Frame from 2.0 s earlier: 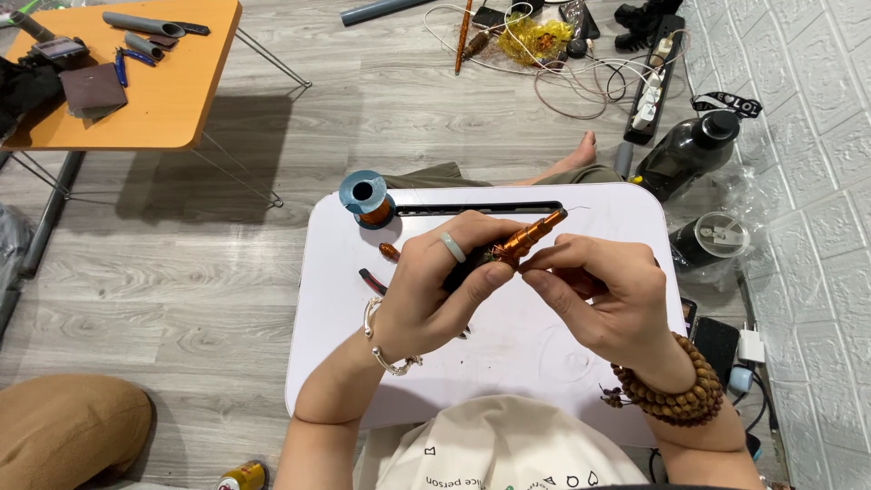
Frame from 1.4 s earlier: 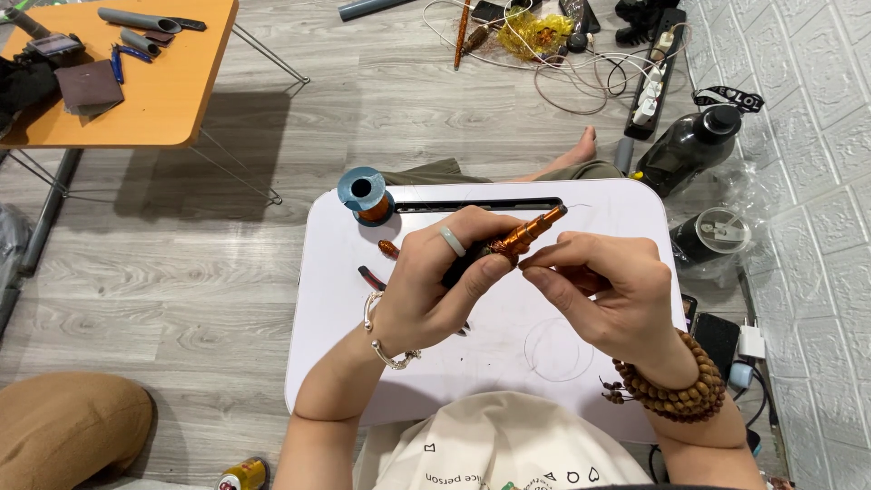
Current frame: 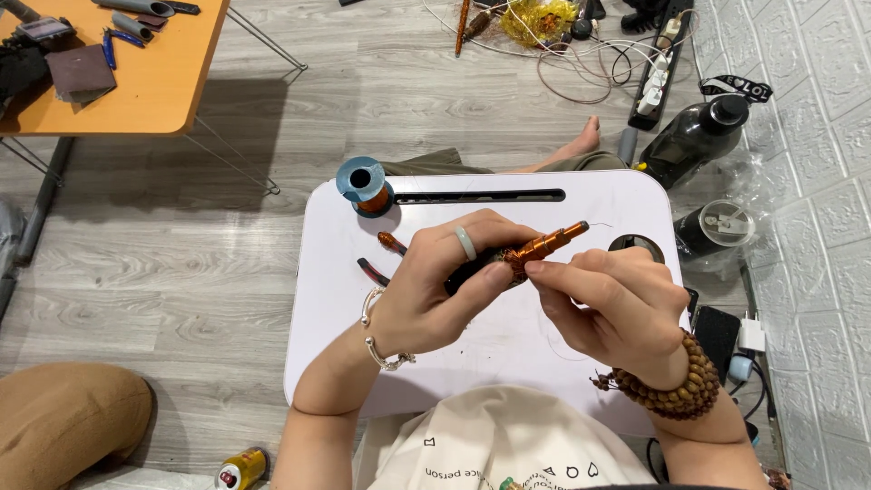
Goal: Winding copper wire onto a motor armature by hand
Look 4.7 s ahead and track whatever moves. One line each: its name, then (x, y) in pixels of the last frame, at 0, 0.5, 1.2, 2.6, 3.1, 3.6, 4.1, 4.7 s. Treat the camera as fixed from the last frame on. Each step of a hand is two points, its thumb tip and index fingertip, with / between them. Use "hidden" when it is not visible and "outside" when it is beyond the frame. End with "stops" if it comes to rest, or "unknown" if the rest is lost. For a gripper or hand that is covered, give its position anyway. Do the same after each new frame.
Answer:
thin copper wire strand: (547, 327) (544, 328) (540, 330) (532, 325) (541, 336) (535, 317) (530, 337) (529, 306)
left hand: (506, 277)/(536, 245) (501, 294)/(536, 250) (496, 293)/(529, 257) (489, 278)/(515, 243) (491, 271)/(519, 247) (477, 269)/(518, 252) (495, 272)/(533, 232) (504, 269)/(543, 228)
right hand: (537, 270)/(538, 268) (540, 273)/(544, 275) (540, 273)/(543, 277) (531, 275)/(527, 272) (528, 275)/(521, 276) (530, 279)/(523, 280) (516, 283)/(531, 263) (545, 275)/(538, 280)

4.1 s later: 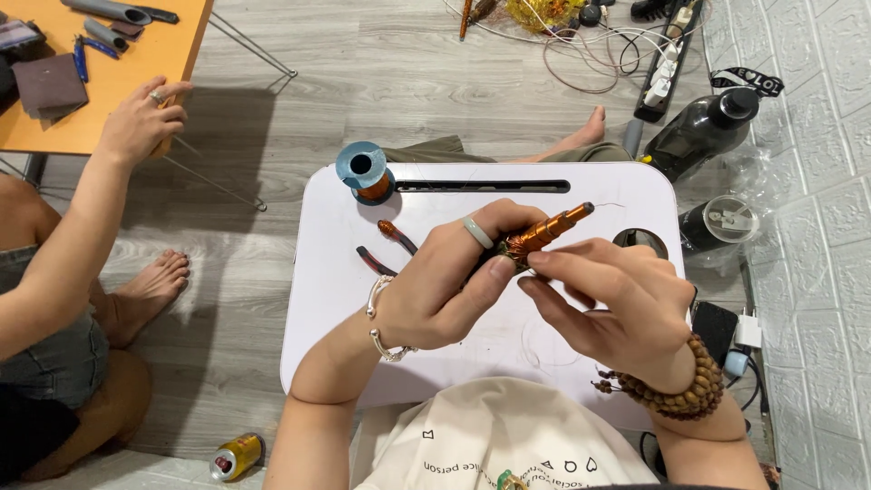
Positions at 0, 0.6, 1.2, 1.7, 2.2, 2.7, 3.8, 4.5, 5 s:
thin copper wire strand: (536, 333) (536, 303) (538, 296) (542, 288) (543, 294) (541, 299) (536, 289) (535, 292) (542, 292)
left hand: (503, 268)/(543, 227) (513, 264)/(553, 223) (502, 273)/(545, 228) (498, 275)/(553, 236) (518, 301)/(552, 234) (525, 296)/(558, 221) (514, 275)/(550, 235) (508, 273)/(550, 236) (520, 273)/(549, 220)
right hand: (523, 278)/(540, 259) (553, 271)/(547, 276) (549, 271)/(534, 277) (551, 271)/(539, 282) (551, 270)/(543, 284) (553, 269)/(545, 281) (556, 271)/(554, 285) (558, 267)/(555, 279) (560, 260)/(571, 256)

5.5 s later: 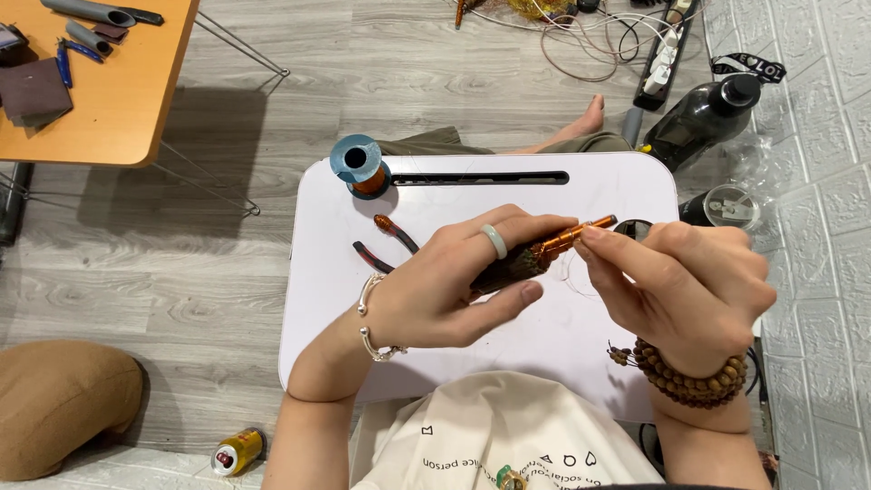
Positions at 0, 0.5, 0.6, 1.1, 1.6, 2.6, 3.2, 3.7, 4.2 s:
thin copper wire strand: (570, 272) (579, 276) (575, 276) (576, 274) (578, 272) (543, 300) (539, 297) (538, 308) (534, 314)
left hand: (531, 289)/(573, 228) (494, 276)/(569, 222) (501, 268)/(571, 222) (510, 269)/(575, 217) (518, 272)/(572, 223) (514, 278)/(547, 234) (512, 278)/(538, 234) stops
right hand: (592, 231)/(595, 236) (594, 234)/(611, 237) (596, 233)/(610, 236) (598, 229)/(615, 232) (598, 231)/(609, 238) (546, 258)/(550, 261) (551, 261)/(558, 276) (543, 272)/(546, 279) (542, 277)/(548, 284)

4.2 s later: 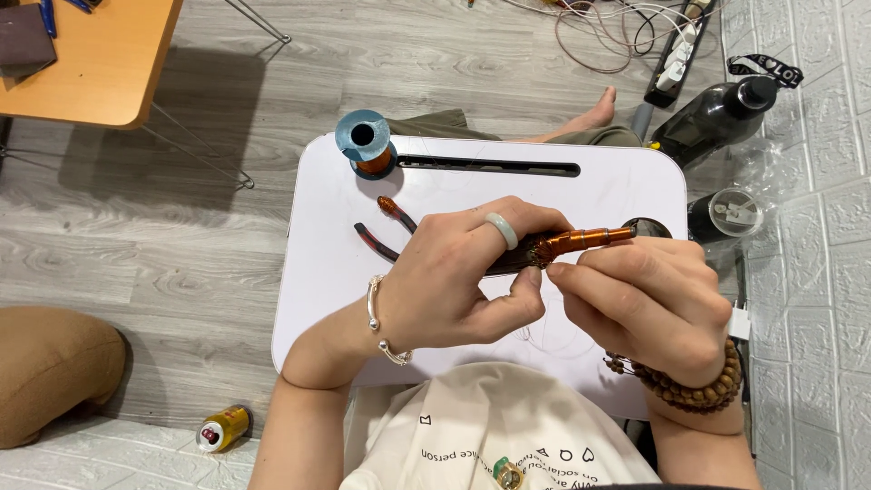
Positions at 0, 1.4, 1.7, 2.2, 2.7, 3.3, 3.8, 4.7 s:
motor armature with copper-colored shaft: (520, 255) (516, 251) (520, 252) (538, 255) (535, 246) (527, 242) (538, 249) (537, 252)
thin copper wire strand: (547, 310) (551, 307) (562, 295) (568, 291) stops
left hand: (530, 278)/(560, 233) (525, 275)/(563, 224) (530, 273)/(564, 228) (521, 258)/(587, 229) (499, 273)/(582, 203) (497, 263)/(574, 189) (515, 263)/(584, 203) (518, 264)/(584, 207)
right hand: (557, 273)/(564, 281) (570, 261)/(573, 266) (608, 230)/(600, 244) (609, 228)/(610, 227) (620, 228)/(632, 229) (616, 226)/(627, 230) (615, 214)/(627, 215) (615, 214)/(624, 219)

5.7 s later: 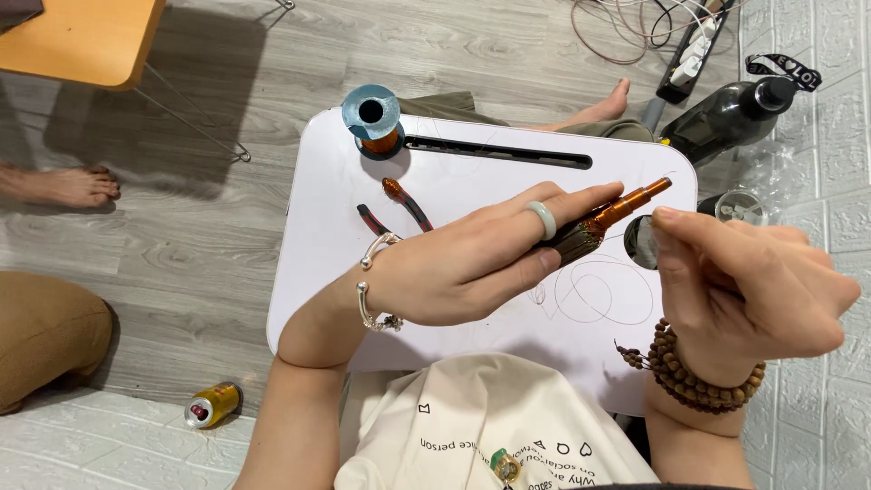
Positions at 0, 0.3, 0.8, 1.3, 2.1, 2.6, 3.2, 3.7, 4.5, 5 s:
motor armature with copper-colored shaft: (570, 242) (569, 238) (567, 233) (564, 221) (548, 199) (558, 226) (563, 253) (568, 256) (570, 255) (575, 259)
thin copper wire strand: (596, 289) (597, 287) (596, 296) (598, 313) (604, 306) (611, 290) (613, 284) (620, 284) stops
left hand: (550, 257)/(612, 191) (547, 251)/(607, 185) (545, 249)/(604, 182) (541, 239)/(597, 176) (525, 216)/(579, 148) (537, 234)/(598, 169) (489, 297)/(614, 199) (497, 304)/(614, 197) (499, 295)/(615, 198) (475, 315)/(623, 205)
right hand: (658, 223)/(678, 217) (670, 229)/(688, 233) (690, 259)/(695, 249) (681, 316)/(681, 291) (693, 281)/(702, 291) (693, 218)/(706, 230) (677, 205)/(692, 208) (673, 203)/(688, 209) (673, 207)/(692, 206) (677, 209)/(694, 209)

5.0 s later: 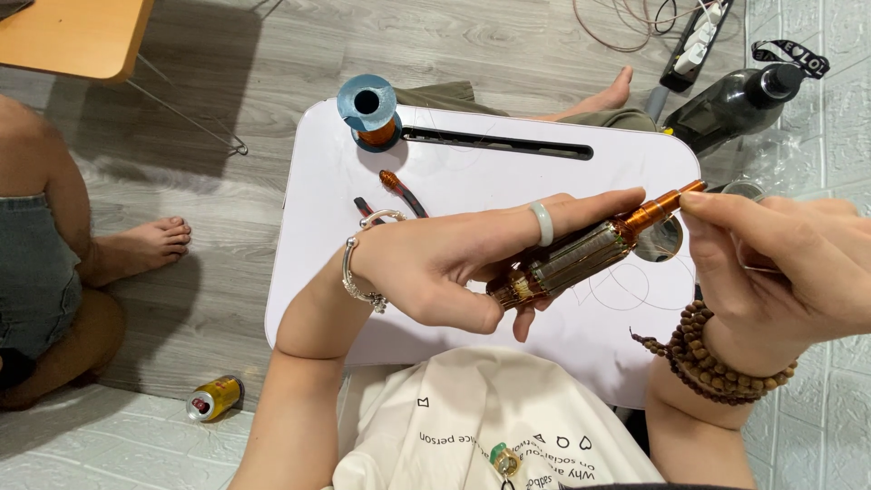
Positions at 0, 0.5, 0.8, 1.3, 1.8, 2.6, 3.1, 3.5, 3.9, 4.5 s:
motor armature with copper-colored shaft: (578, 256) (580, 260) (581, 263) (583, 269) (587, 262) (567, 241) (561, 239) (572, 246) (559, 246) (548, 272)
thin copper wire strand: (626, 280) (628, 282) (629, 284) (632, 285) (638, 284) (632, 281) (628, 281) (631, 285) (628, 284) (633, 254)
left hand: (477, 312)/(627, 200) (478, 317)/(628, 202) (489, 318)/(631, 199) (486, 329)/(633, 208) (500, 317)/(641, 209) (557, 273)/(640, 200) (589, 265)/(630, 199) (592, 253)/(640, 237) (586, 260)/(614, 244) (570, 293)/(594, 264)
right hand: (683, 205)/(700, 204) (688, 211)/(707, 208) (698, 206)/(714, 206) (691, 211)/(712, 207) (698, 215)/(719, 214) (663, 223)/(679, 216) (662, 224)/(677, 218) (665, 219)/(683, 216) (655, 226)/(671, 220) (671, 214)/(698, 200)

